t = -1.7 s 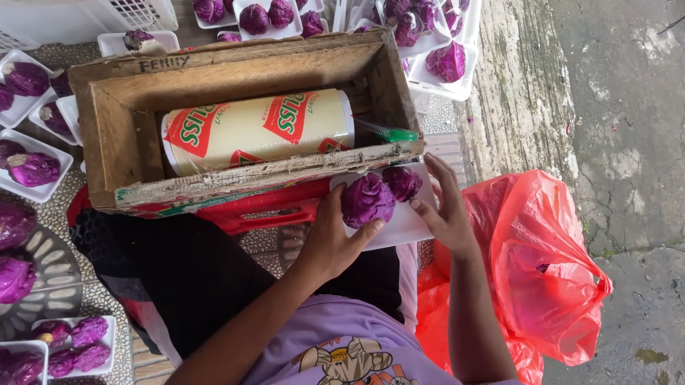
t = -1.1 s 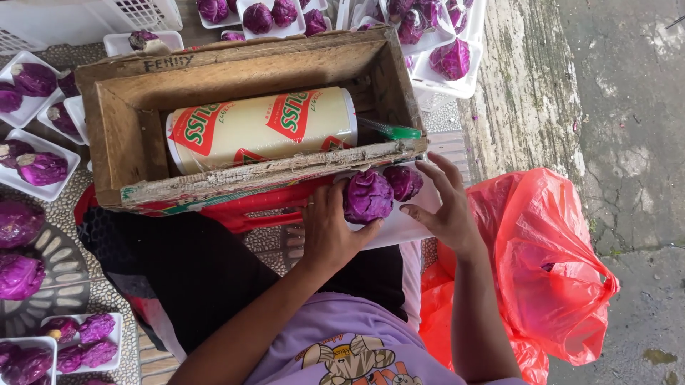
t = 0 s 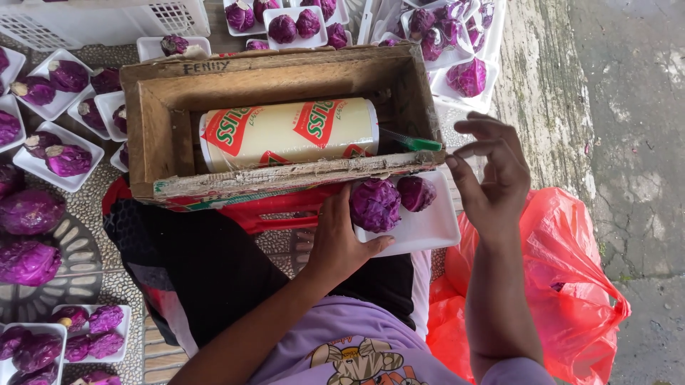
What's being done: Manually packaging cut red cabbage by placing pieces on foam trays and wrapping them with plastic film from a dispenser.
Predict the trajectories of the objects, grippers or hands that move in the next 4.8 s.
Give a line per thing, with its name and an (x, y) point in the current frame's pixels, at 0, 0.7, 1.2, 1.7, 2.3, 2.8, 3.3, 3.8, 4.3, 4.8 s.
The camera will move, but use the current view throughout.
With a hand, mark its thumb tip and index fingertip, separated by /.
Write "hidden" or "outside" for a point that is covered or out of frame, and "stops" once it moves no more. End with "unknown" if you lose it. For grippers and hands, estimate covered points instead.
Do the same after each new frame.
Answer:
white foam tray: (408, 213) (403, 219) (403, 219) (403, 219) (403, 219) (405, 220) (407, 235) (328, 259) (410, 247) (409, 230)
large red cabbage: (376, 204) (373, 209) (373, 209) (373, 209) (373, 209) (373, 209) (358, 222) (334, 232) (310, 242) (310, 242)
small red cabbage: (416, 192) (414, 198) (414, 198) (414, 198) (414, 198) (413, 196) (403, 212) (344, 304) (428, 278) (425, 256)
clear plastic film sheet: hidden hidden (312, 117) (283, 99) (358, 111) (343, 104) (344, 113) (371, 109) (362, 109) (353, 110)
left hand: (394, 244)/(350, 183) (331, 218)/(304, 230) (287, 154)/(283, 149) (209, 114)/(209, 117) (340, 114)/(346, 118) (330, 112)/(337, 110) (333, 124)/(334, 132) (352, 120)/(356, 113) (346, 120)/(352, 117) (338, 119)/(343, 117)
right hand: (446, 154)/(457, 155) (348, 147)/(350, 147) (347, 85)/(344, 88) (373, 60)/(374, 66) (398, 106)/(388, 98) (427, 244)/(426, 236) (443, 239)/(433, 238) (365, 233)/(360, 226) (447, 239)/(447, 234) (428, 251)/(439, 237)

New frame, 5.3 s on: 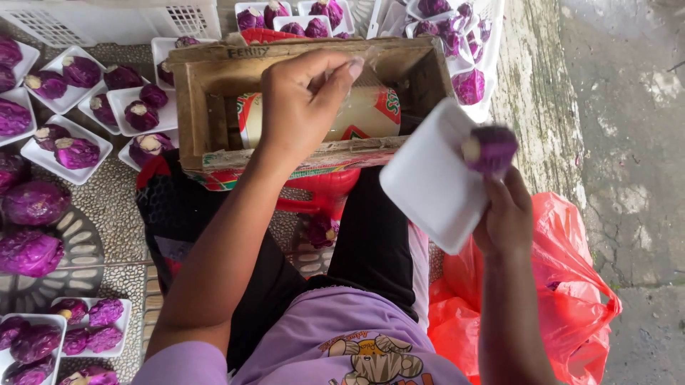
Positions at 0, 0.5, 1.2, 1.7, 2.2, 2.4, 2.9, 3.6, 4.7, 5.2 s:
white foam tray: (441, 176) (398, 132) (381, 133) (381, 133) (381, 133) (381, 133) (389, 131) (403, 127) (345, 231) (336, 221)
large red cabbage: (320, 229) (320, 229) (312, 229) (319, 236) (394, 167) (386, 157) (392, 146) (393, 151) (384, 248) (370, 244)
small red cabbage: (490, 149) (390, 106) (385, 101) (385, 101) (385, 101) (385, 101) (391, 96) (398, 91) (337, 189) (375, 167)
clear plastic film sheet: (366, 66) (374, 60) (341, 61) (342, 57) (358, 69) (363, 76) (389, 74) (401, 75) (394, 58) (389, 74)
left hand: (355, 65)/(361, 70) (368, 47)/(373, 53) (335, 55)/(337, 68) (330, 65)/(335, 69) (351, 72)/(358, 72) (357, 77)/(361, 75) (374, 73)/(386, 76) (395, 85)/(395, 82) (382, 63)/(383, 73) (380, 74)/(381, 77)
right hand: (487, 175)/(485, 167) (436, 136)/(460, 117) (308, 231)/(306, 225) (320, 250)/(322, 240) (386, 215)/(421, 128) (372, 197)/(398, 110) (370, 174)/(400, 101) (441, 150)/(421, 156) (428, 225)/(405, 209) (417, 202)/(369, 196)

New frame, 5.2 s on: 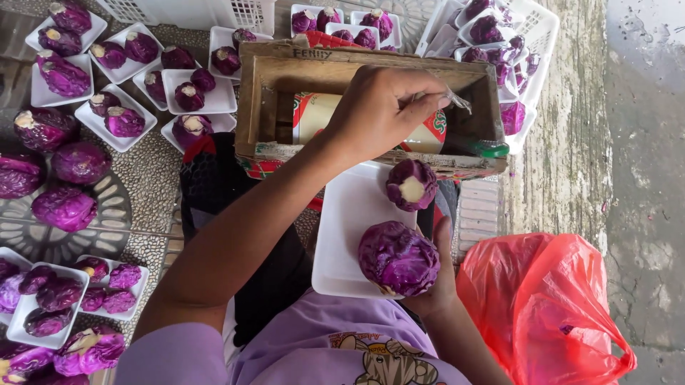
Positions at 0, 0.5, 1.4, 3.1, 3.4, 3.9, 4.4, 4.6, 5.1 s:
white foam tray: (366, 230) (364, 233) (361, 222) (359, 191) (364, 140) (371, 144) (367, 171) (361, 173) (358, 164)
large red cabbage: (398, 258) (397, 259) (390, 242) (390, 187) (379, 140) (401, 147) (395, 169) (390, 171) (392, 177)
small red cabbage: (411, 184) (406, 190) (395, 182) (380, 141) (380, 124) (380, 94) (374, 118) (368, 120) (373, 123)
clear plastic film sheet: (455, 102) (458, 106) (405, 139) (429, 152) (382, 168) (382, 205) (391, 169) stops
left hand: (446, 100)/(445, 103) (448, 105)/(451, 102) (405, 163)/(411, 167) outside outside (377, 310)/(369, 314) (357, 205)/(360, 205) (357, 196)/(360, 195) (323, 230)/(328, 220)
right hand: (451, 225)/(402, 211) (462, 247)/(405, 206) (453, 267)/(400, 189) (425, 187)/(391, 164) (430, 154)/(403, 155) (444, 144)/(397, 129) (440, 150)/(385, 154) (433, 153)/(380, 161) (438, 169)/(394, 169)

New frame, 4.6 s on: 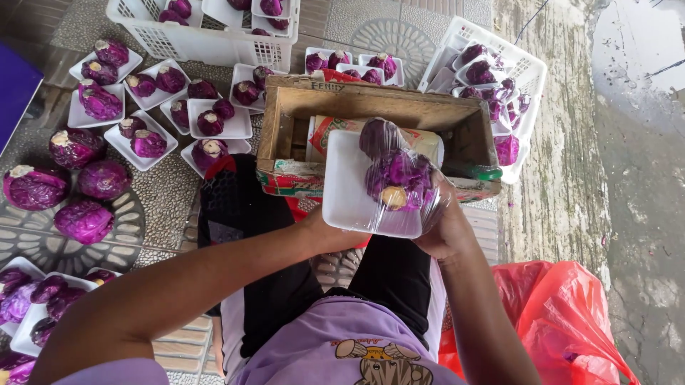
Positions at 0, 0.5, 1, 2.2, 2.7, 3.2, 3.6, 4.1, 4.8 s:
white foam tray: (374, 184) (369, 179) (370, 178) (359, 228) (360, 271) (362, 277) (363, 279) (360, 279) (357, 287)
large red cabbage: (400, 182) (401, 191) (400, 191) (386, 258) (386, 300) (388, 308) (389, 310) (386, 308) (375, 328)
small red cabbage: (380, 139) (383, 143) (385, 143) (369, 198) (369, 239) (372, 246) (370, 248) (366, 246) (351, 265)
clear plastic film sheet: (396, 187) (397, 181) (397, 180) (373, 216) (371, 240) (372, 246) (372, 247) (369, 248) (360, 274)
green-handled knife: (483, 172) (483, 172) (483, 172) (483, 172) (481, 160) (480, 150) (439, 134) (384, 163) (563, 194)
left hand: (366, 211)/(369, 210) (333, 242)/(339, 233) (299, 257)/(300, 251) (321, 236)/(328, 242) (330, 270)/(318, 289) (331, 276)/(342, 277) (330, 277)/(345, 269) (326, 276)/(341, 272) (324, 284)/(335, 286)
right hand: (439, 164)/(390, 174) (442, 184)/(402, 185) (425, 195)/(403, 184) (453, 243)/(421, 209) (471, 171)/(471, 173) (509, 171)/(496, 161) (456, 148)/(468, 146) (401, 176)/(411, 163) (575, 214)/(579, 200)

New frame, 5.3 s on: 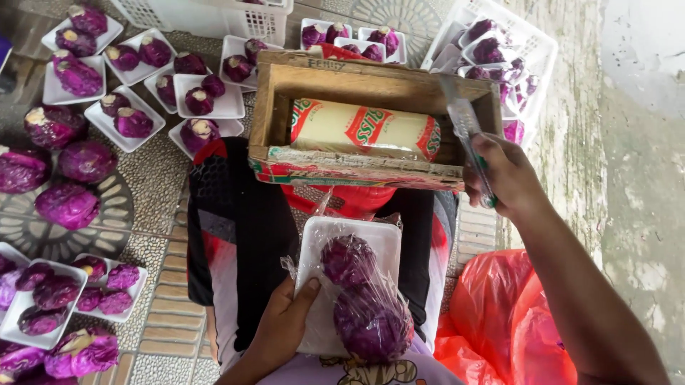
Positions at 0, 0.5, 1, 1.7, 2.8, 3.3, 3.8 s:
white foam tray: (348, 287) (358, 275) (362, 267) (357, 286) stops
large red cabbage: (372, 319) (381, 309) (380, 303) (383, 320) stops
small red cabbage: (348, 260) (356, 248) (357, 242) (372, 263) (369, 266) stops
clear plastic film sheet: (352, 273) (361, 264) (365, 257) (367, 269) (367, 255) (370, 265) (364, 277)
green-handled knife: (470, 144) (457, 123) hidden hidden hidden hidden hidden
left hand: (316, 280)/(329, 278) (323, 268)/(335, 264) (328, 261)/(342, 254) (314, 264)/(344, 268) (328, 185)/(335, 197) (352, 210)/(351, 229) (345, 215)/(351, 229)
right hand: (480, 138)/(473, 161) (459, 128)/(473, 148) (428, 211)/(392, 220) (410, 209)/(394, 221) (404, 207)/(387, 223) (405, 202)/(388, 220) (406, 231)/(387, 238)

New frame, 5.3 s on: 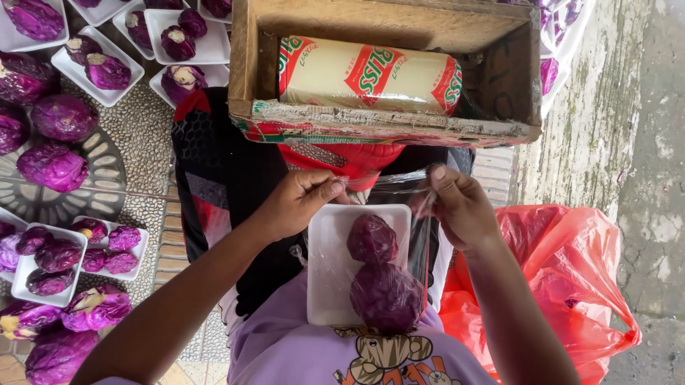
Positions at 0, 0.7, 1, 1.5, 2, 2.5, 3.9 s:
left hand: (342, 180)/(351, 198) (315, 149)/(320, 185) (331, 182)/(327, 190) (292, 144)/(287, 148) (308, 198)/(330, 227) (313, 159)/(324, 180) (320, 176)/(319, 194)
right hand: (435, 167)/(422, 193) (418, 167)/(417, 193) (415, 167)/(417, 196) (419, 166)/(418, 196) (411, 163)/(414, 196) (413, 161)/(415, 189) (402, 169)/(408, 197)

